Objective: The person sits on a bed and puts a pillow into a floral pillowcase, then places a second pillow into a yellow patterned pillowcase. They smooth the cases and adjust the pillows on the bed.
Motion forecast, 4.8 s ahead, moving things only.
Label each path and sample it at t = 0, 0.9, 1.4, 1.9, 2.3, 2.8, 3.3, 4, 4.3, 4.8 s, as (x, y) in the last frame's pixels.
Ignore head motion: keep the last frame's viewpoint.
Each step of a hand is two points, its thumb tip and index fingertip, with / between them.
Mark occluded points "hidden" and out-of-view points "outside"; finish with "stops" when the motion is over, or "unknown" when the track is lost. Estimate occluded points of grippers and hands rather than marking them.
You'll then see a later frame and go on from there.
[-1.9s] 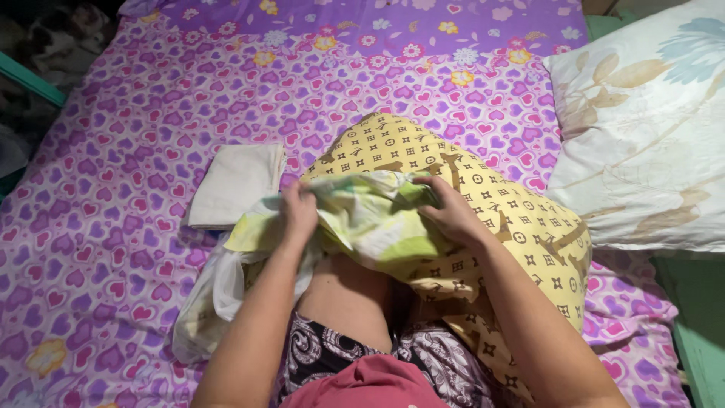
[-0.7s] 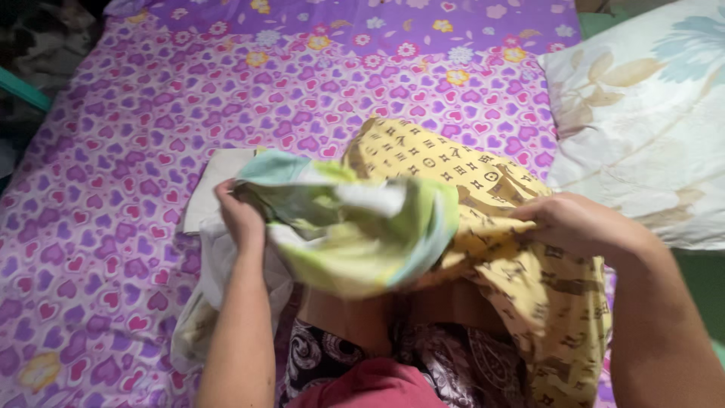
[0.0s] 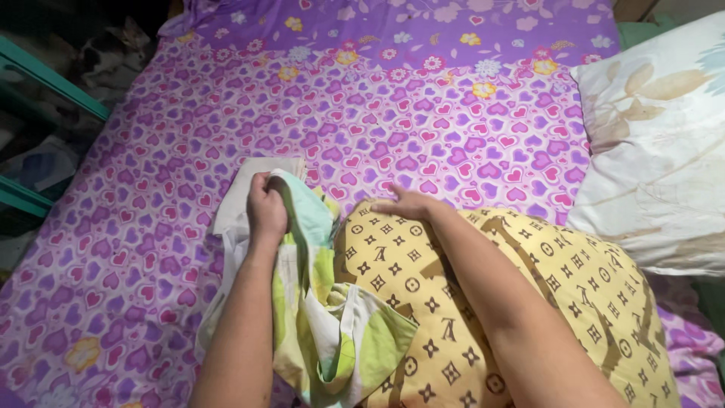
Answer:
green and teal patterned pillowcase: (323, 297) (317, 187) (358, 198) (351, 200) (341, 204) (328, 245) (329, 247) (356, 198) (345, 202) (373, 200)
yellow monogram pillow: (487, 312) (465, 310) (470, 300) (482, 290) (497, 287) (485, 286) (486, 305) (494, 297) (488, 301) (506, 297)
left hand: (275, 178)/(276, 175) (390, 164)/(385, 165) (333, 252)/(334, 257) (357, 240)/(356, 238) (371, 235)/(369, 226) (369, 219)/(347, 200) (389, 208)/(370, 190) (443, 186)/(450, 181) (394, 213)/(394, 201) (471, 204)/(468, 209)
right hand: (375, 210)/(391, 185) (381, 211)/(372, 205) (427, 174)/(436, 167) (358, 345)/(357, 259) (378, 235)/(375, 206) (371, 320)/(348, 302) (407, 213)/(423, 211) (412, 205)/(419, 193) (406, 203)/(428, 185) (389, 259)/(391, 234)

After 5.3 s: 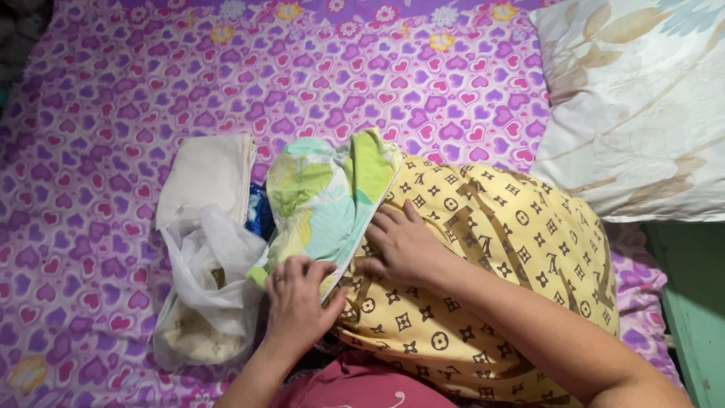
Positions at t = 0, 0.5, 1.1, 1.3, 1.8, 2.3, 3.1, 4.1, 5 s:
green and teal patterned pillowcase: (323, 204) (308, 206) (319, 186) (316, 178) (314, 185) (235, 49) (258, 167) (286, 185) (287, 155)
yellow monogram pillow: (470, 272) (462, 259) (488, 241) (483, 246) (476, 248) (482, 128) (473, 248) (486, 260) (474, 238)
left hand: (343, 291)/(331, 262) (305, 295)/(304, 292) (367, 240)/(362, 226) (353, 223)/(345, 204) (376, 186)/(371, 182) (319, 123)/(268, 89) (301, 214)/(292, 208) (374, 191)/(373, 192) (389, 164)/(380, 128)
right hand: (353, 271)/(359, 219) (338, 276)/(323, 254) (352, 233)/(346, 221) (381, 233)/(364, 217) (443, 166)/(448, 144) (433, 165)/(409, 121) (322, 249)/(318, 223) (327, 270)/(325, 224) (409, 144)/(420, 117)

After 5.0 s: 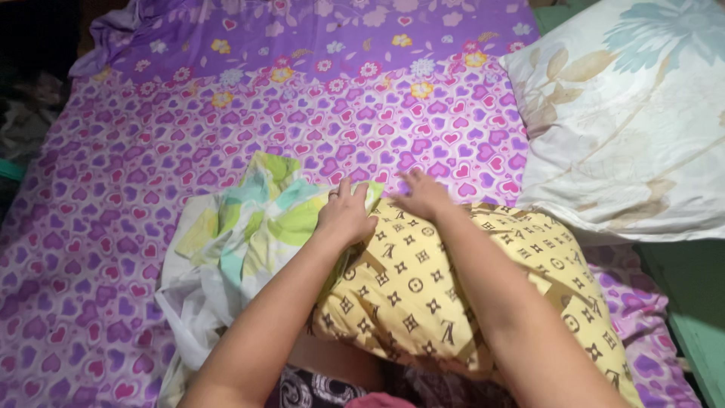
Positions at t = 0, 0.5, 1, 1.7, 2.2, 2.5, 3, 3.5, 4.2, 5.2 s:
green and teal patterned pillowcase: (272, 221) (300, 229) (296, 234) (264, 246) (299, 238) (294, 234) (286, 257) (283, 263) (281, 197) (295, 209)
yellow monogram pillow: (464, 289) (468, 303) (462, 314) (455, 303) (474, 292) (466, 299) (464, 302) (465, 302) (451, 173) (451, 202)
left hand: (372, 223)/(361, 188) (399, 182)/(389, 191) (383, 277)/(359, 232) (294, 309)/(290, 314) (372, 270)/(362, 255) (316, 284)/(306, 266) (336, 268)/(313, 241) (375, 234)/(366, 223) (366, 229)/(359, 219) (360, 261)/(351, 263)
right hand: (392, 199)/(402, 172) (391, 238)/(393, 218) (404, 227)/(414, 211) (338, 296)/(327, 265) (357, 266)/(358, 258) (339, 294)/(346, 255) (362, 351)/(340, 316) (416, 250)/(437, 235) (456, 225)/(446, 213) (382, 256)/(365, 245)

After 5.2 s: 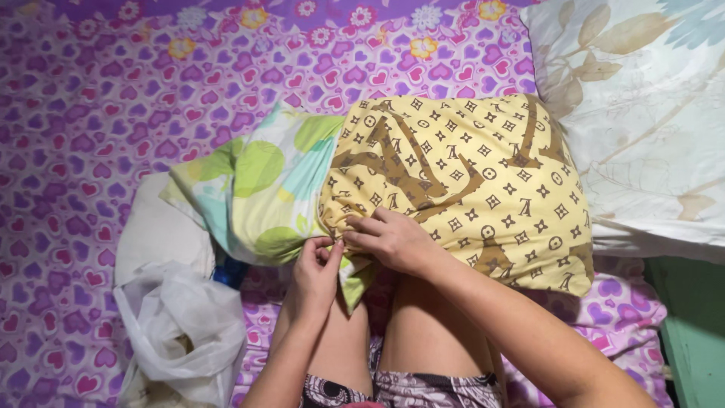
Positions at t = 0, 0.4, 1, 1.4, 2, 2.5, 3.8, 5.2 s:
green and teal patterned pillowcase: (266, 184) (275, 185) (290, 196) (282, 206) (287, 192) (308, 179) (301, 191) (265, 231)
yellow monogram pillow: (447, 190) (447, 177) (463, 179) (452, 198) (460, 198) (468, 201) (463, 202) (459, 236)
left hand: (340, 245)/(330, 245) (337, 243)/(328, 243) (392, 257)/(378, 256) (353, 172)/(332, 152) (389, 119)/(388, 125) (384, 239)/(366, 220) (390, 213)/(381, 219) (341, 273)/(323, 263)
right hand: (365, 246)/(346, 234) (373, 243)/(354, 230) (397, 251)/(376, 240) (371, 140)/(376, 115) (377, 158)/(381, 153) (401, 168)/(408, 131) (405, 129)/(413, 102) (404, 283)/(356, 268)

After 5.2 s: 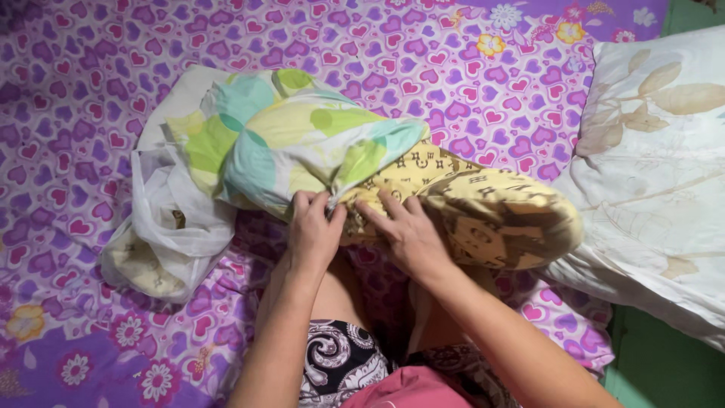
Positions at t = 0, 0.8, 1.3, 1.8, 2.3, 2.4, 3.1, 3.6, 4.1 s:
green and teal patterned pillowcase: (289, 142) (299, 175) (296, 178) (324, 118) (307, 142) (309, 145) (316, 148) (287, 237) (280, 266)
yellow monogram pillow: (459, 206) (453, 254) (438, 259) (532, 141) (519, 178) (519, 176) (538, 170) (520, 284) (464, 307)
left hand: (342, 205)/(329, 191) (340, 256)/(314, 227) (377, 202)/(366, 187) (415, 179)/(412, 187) (407, 163)/(400, 154) (409, 157)/(404, 164) (426, 194)/(406, 172) (433, 248)/(415, 232) (399, 235)/(387, 225)
right hand: (394, 234)/(358, 202) (391, 333)/(372, 285) (429, 168)/(453, 146) (481, 119)/(498, 100) (483, 165)/(459, 125) (460, 166)/(437, 146) (468, 196)/(515, 102) (500, 228)/(484, 179) (414, 219)/(422, 215)

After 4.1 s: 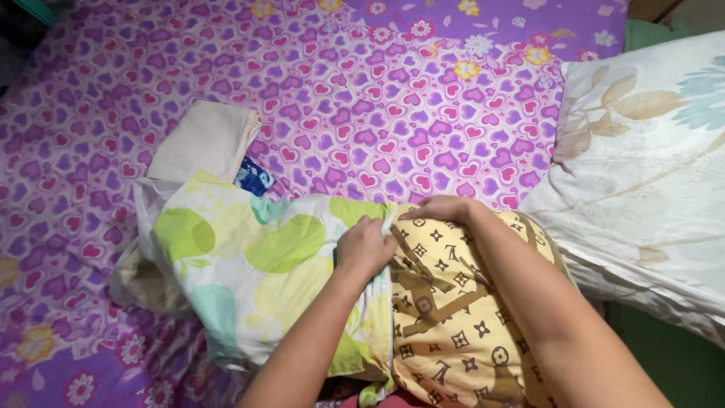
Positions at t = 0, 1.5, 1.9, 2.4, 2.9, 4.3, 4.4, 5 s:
green and teal patterned pillowcase: (278, 272) (340, 172) (323, 200) (322, 203) (355, 89) (304, 172) (301, 186) (293, 186)
yellow monogram pillow: (459, 306) (484, 236) (470, 236) (465, 255) (512, 143) (458, 196) (462, 195) (443, 206)
left hand: (391, 237)/(379, 229) (373, 267)/(365, 253) (395, 277)/(377, 241) (412, 202)/(391, 185) (430, 138)/(427, 124) (382, 219)/(386, 245) (397, 231)/(396, 257) (366, 217)/(367, 177)
right hand: (405, 222)/(413, 219) (393, 228)/(394, 207) (381, 262)/(379, 241) (452, 181)/(483, 150) (478, 121)/(497, 111) (378, 224)/(380, 216) (379, 218)/(379, 207) (426, 155)/(448, 132)

